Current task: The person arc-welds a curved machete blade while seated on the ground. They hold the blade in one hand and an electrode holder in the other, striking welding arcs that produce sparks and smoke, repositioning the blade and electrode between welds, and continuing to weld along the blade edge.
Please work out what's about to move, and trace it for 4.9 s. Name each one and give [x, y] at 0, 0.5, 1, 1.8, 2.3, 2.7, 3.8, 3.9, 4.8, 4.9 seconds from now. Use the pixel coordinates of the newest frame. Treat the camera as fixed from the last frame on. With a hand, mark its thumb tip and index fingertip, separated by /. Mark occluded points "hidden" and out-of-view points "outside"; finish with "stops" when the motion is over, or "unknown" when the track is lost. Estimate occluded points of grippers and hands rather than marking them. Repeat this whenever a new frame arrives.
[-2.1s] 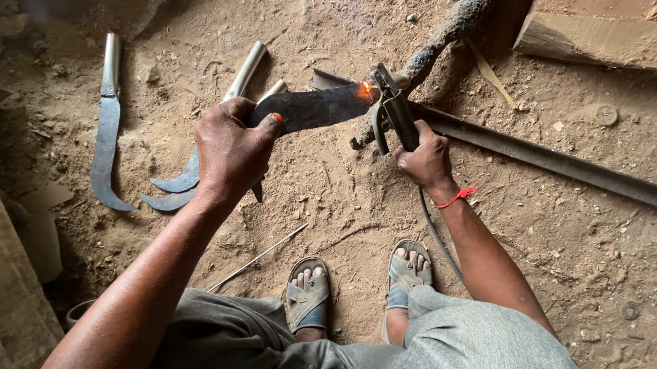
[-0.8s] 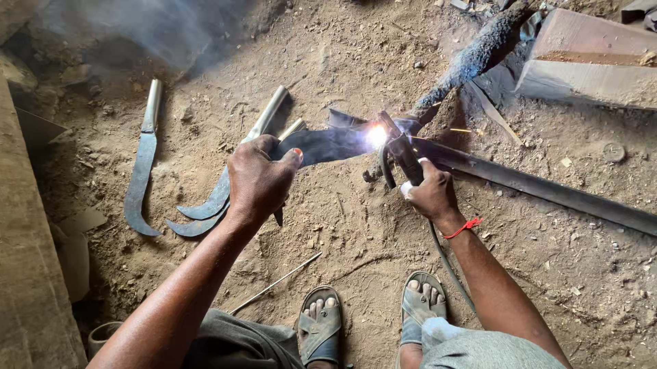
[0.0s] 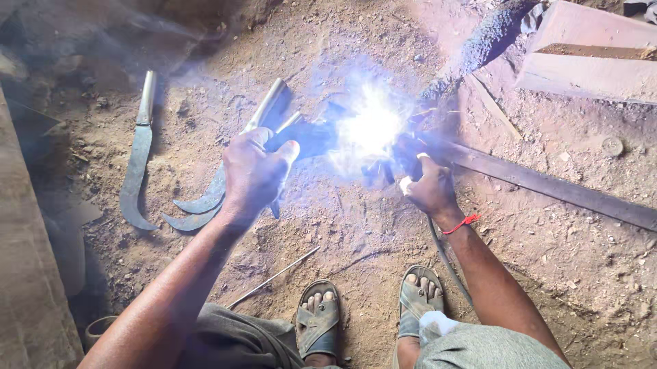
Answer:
left hand: [293, 144]/[281, 156] [290, 144]/[280, 147] [290, 146]/[275, 142] [287, 144]/[277, 153] [287, 142]/[275, 149] [286, 142]/[277, 153] [287, 151]/[272, 160] [290, 151]/[276, 158] [293, 150]/[273, 162] [292, 148]/[274, 155]
right hand: [406, 176]/[417, 154] [407, 176]/[415, 157] [404, 176]/[416, 149] [400, 176]/[406, 148] stops

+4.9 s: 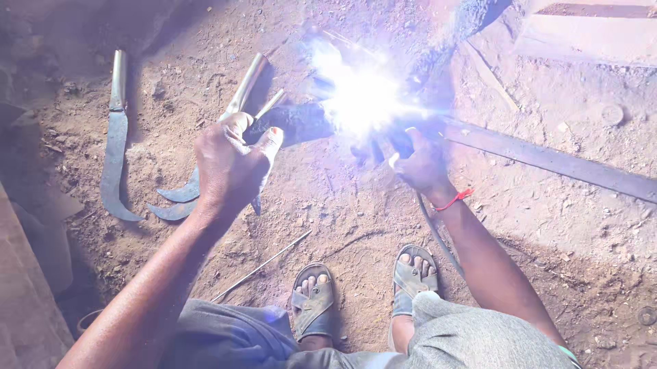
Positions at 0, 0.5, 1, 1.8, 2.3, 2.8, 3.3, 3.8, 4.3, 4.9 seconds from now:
broad curved machete blade with metal handle: [304, 122] [300, 122] [295, 120] [283, 132] [255, 206] stops
electrode holder with cable: [396, 135] [395, 138] [395, 142] [539, 152] [474, 155] [379, 201] [371, 208] [370, 207] [367, 204] [361, 204]
left hand: [276, 130]/[257, 139] [272, 130]/[255, 131] [266, 127]/[245, 120] [236, 152]/[239, 164] [218, 233]/[220, 234] [249, 238]/[250, 233] [362, 233]/[365, 217] [350, 246]/[358, 234] [362, 237]/[366, 213] [121, 353]/[125, 321]
right hand: [392, 151]/[397, 129] [397, 155]/[400, 142] [399, 165]/[402, 145] [504, 192]/[512, 188] [485, 201]/[501, 162] [406, 214]/[407, 201] [388, 246]/[393, 193] [381, 223]/[392, 199] [375, 239]/[391, 199] [375, 231]/[375, 192]

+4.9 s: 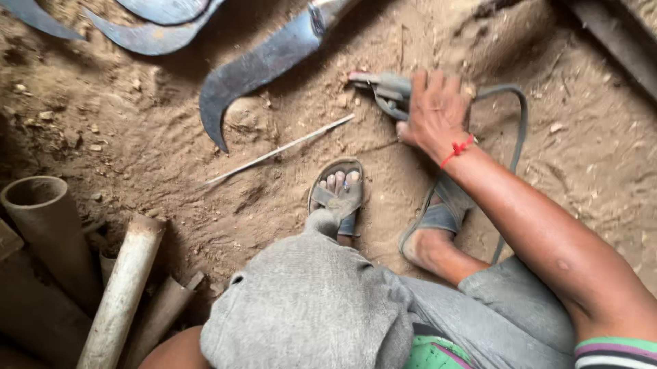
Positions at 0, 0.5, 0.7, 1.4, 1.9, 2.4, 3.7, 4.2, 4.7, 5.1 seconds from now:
broad curved machete blade with metal handle: [269, 58] [269, 58] [269, 58] [269, 58] [227, 88] [228, 82] [291, 97] [246, 12] outside outside
electrode holder with cable: [394, 89] [391, 86] [401, 92] [420, 92] [434, 93] [441, 97] [443, 98] [440, 97] [443, 93] [440, 91]
thin welding electrode rod: [277, 151] [277, 151] [277, 151] [277, 151] [277, 151] [277, 151] [277, 151] [277, 151] [277, 151] [293, 147]
left hand: [183, 320]/[194, 278] [185, 356]/[192, 319] [187, 349]/[195, 315] [221, 281]/[225, 251] [227, 99]/[205, 74] [206, 111]/[185, 109] [262, 153]/[242, 128] [268, 100]/[226, 114] outside [288, 147]/[292, 133]
right hand: [401, 125]/[420, 78] [400, 123]/[426, 82] [403, 118]/[429, 103] [434, 112]/[462, 116] [420, 128]/[458, 98] [436, 148]/[480, 90] [436, 149]/[479, 96] [429, 139]/[468, 89] [432, 137]/[469, 93] [427, 131]/[470, 89]

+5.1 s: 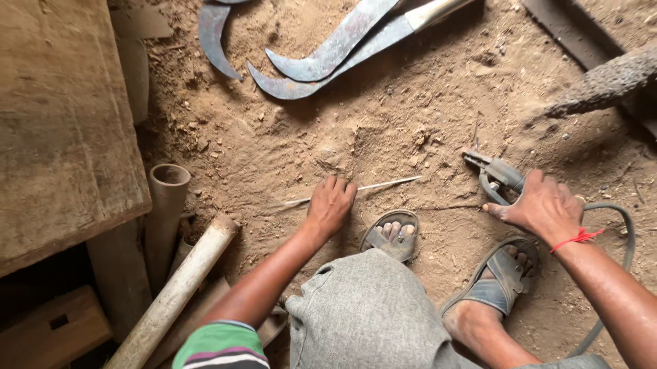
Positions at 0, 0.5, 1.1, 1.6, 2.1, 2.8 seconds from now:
electrode holder with cable: [503, 175] [492, 168] [495, 180] [496, 177] [502, 176] [506, 185]
thin welding electrode rod: [357, 190] [352, 187] [386, 130] [404, 147] [370, 149] [327, 152]
left hand: [348, 192]/[355, 180] [342, 182]/[343, 176] [379, 122]/[377, 122] [384, 117]/[386, 119] [356, 113]/[354, 122] [381, 145]/[383, 147]
right hand: [484, 209]/[535, 180] [480, 200]/[521, 173] [479, 209]/[521, 177] [478, 210]/[509, 196] [491, 185]/[489, 184] [511, 185]/[495, 186]

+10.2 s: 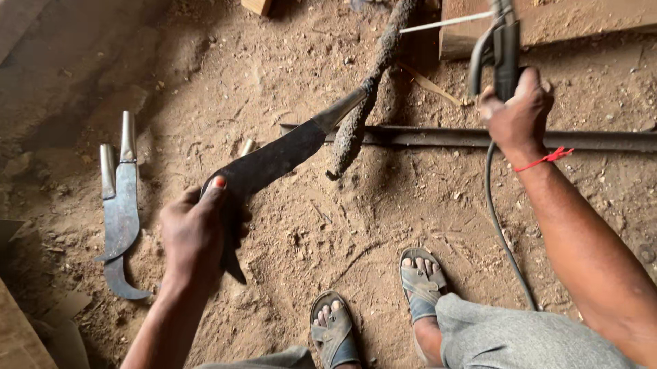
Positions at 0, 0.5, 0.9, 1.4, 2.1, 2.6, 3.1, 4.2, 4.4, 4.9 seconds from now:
electrode holder with cable: [504, 49] [484, 58] [480, 57] [512, 44] [489, 49] [547, 58] [520, 44] [489, 54] [482, 56] [539, 40]
thin welding electrode rod: [450, 22] [426, 28] [425, 31] [447, 12] [433, 27] [476, 29] [456, 17] [432, 28] [429, 31] [476, 16]
long hooked machete blade with metal handle: [275, 161] [285, 157] [284, 151] [281, 150] [279, 150] stops
left hand: [217, 178]/[234, 189] [240, 168]/[253, 181] [249, 173]/[256, 170] [248, 174]/[240, 156] [245, 173]/[239, 153] [240, 169]/[241, 157] stops
right hand: [491, 85]/[506, 80] [481, 89]/[492, 86] [479, 90]/[490, 83] [497, 83]/[510, 82] [484, 91]/[497, 82] [506, 78]/[513, 75] [497, 82]/[512, 85] [483, 83]/[493, 79] [480, 84]/[493, 78] [503, 82]/[511, 73]

